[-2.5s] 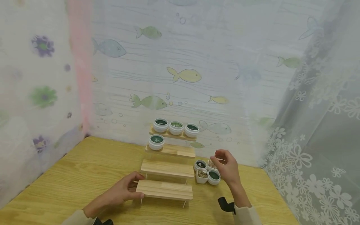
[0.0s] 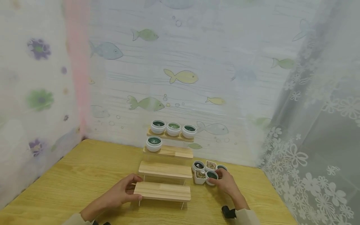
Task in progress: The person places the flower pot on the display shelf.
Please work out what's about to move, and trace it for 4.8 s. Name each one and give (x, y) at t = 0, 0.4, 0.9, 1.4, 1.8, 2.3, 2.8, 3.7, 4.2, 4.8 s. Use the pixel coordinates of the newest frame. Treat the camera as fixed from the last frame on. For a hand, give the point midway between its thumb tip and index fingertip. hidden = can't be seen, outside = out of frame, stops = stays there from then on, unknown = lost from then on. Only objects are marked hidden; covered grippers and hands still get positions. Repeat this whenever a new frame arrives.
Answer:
round white pot with dark green interior: (212, 178) (213, 176) (214, 171) (210, 165) (204, 161) (195, 155) (183, 150) (171, 146) stops
right hand: (209, 176) (211, 173) (212, 168) (208, 162) (202, 158) (193, 153) (181, 148) (168, 144) (168, 143) (178, 147)

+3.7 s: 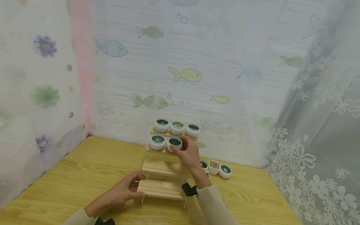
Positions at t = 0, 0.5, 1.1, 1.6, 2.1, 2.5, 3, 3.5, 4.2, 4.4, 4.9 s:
right hand: (172, 142) (172, 142) (181, 146) (196, 153) (202, 158) (204, 164) (201, 169) (200, 172) stops

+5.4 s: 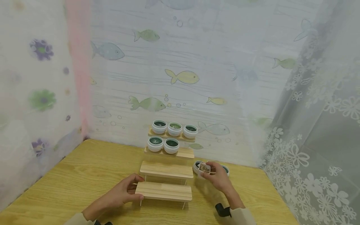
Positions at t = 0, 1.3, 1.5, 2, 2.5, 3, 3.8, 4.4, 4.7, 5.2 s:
square white pot with pebbles: (204, 170) (202, 157) (198, 153) (190, 148) stops
right hand: (201, 168) (200, 154) (197, 151) (189, 146) (186, 146) (186, 146) (203, 157) (212, 161) (217, 162) (221, 165)

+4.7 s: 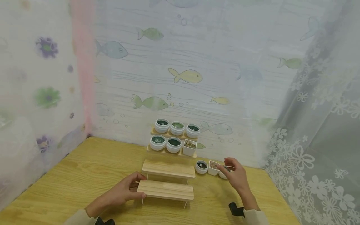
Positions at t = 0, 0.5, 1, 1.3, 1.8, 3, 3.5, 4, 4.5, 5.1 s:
round white pot with teal interior and pale center: (224, 172) (224, 172) (225, 171) (224, 171) (225, 171) (225, 160) (215, 159) (204, 160) (190, 160) (168, 161)
right hand: (219, 162) (223, 165) (223, 167) (223, 168) (223, 169) (222, 158) (212, 157) (202, 159) (188, 158) (165, 159)

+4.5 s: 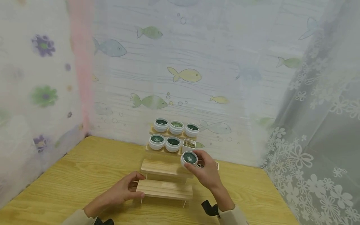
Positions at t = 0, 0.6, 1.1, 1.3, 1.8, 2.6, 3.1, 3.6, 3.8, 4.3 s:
round white pot with teal interior and pale center: (189, 159) (167, 160) (157, 161) (155, 161) stops
right hand: (187, 158) (164, 159) (153, 160) (152, 160) (150, 159) (156, 160) (171, 165) (195, 158) (200, 155) (210, 155)

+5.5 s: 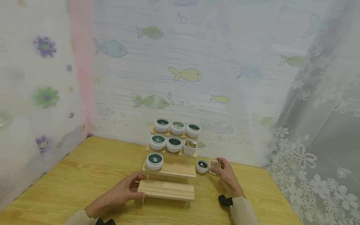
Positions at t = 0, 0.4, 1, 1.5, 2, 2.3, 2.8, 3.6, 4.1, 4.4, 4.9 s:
square white pot with pebbles: (214, 167) (214, 168) (214, 168) (216, 166) (218, 161) (216, 157) (210, 156) (186, 162) (176, 162) (173, 163) (172, 163)
right hand: (212, 162) (213, 164) (213, 165) (215, 164) (216, 159) (214, 155) (208, 154) (185, 159) (174, 160) (172, 160) (169, 161)

